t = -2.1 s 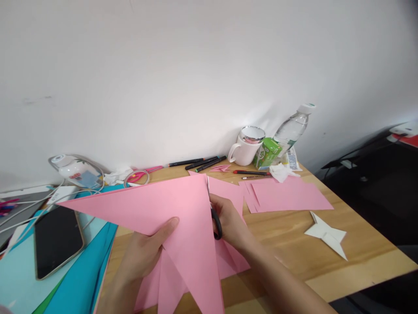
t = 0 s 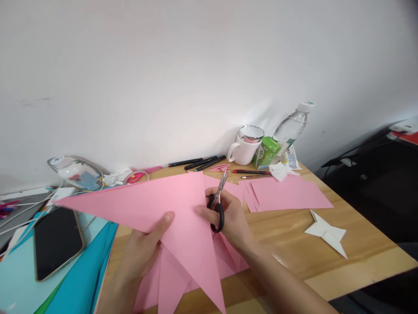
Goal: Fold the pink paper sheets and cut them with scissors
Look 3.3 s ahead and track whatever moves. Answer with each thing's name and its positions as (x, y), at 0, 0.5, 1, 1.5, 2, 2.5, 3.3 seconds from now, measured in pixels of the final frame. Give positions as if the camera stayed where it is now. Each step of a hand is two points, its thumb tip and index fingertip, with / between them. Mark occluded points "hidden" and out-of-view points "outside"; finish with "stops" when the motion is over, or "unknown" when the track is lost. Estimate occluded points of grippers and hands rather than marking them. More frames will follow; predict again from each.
black-handled scissors: (217, 202) (219, 200) (263, 181) (371, 222) (275, 197) (244, 204) (239, 207)
folded pink paper triangle: (171, 216) (176, 213) (223, 175) (307, 199) (235, 206) (219, 211) (219, 211)
diagonally folded pink paper sheet: (170, 281) (170, 281) (170, 281) (147, 275) (140, 285) hidden hidden
left hand: (171, 211)/(168, 200) (166, 206)/(165, 195) (187, 227)/(176, 196) (192, 272)/(201, 221) (185, 265)/(205, 238) (133, 257)/(157, 263) (109, 220)/(155, 206)
right hand: (195, 211)/(204, 198) (196, 210)/(207, 199) (243, 174)/(248, 170) (327, 205)/(343, 197) (254, 198)/(256, 185) (239, 206)/(242, 197) (214, 217)/(218, 203)

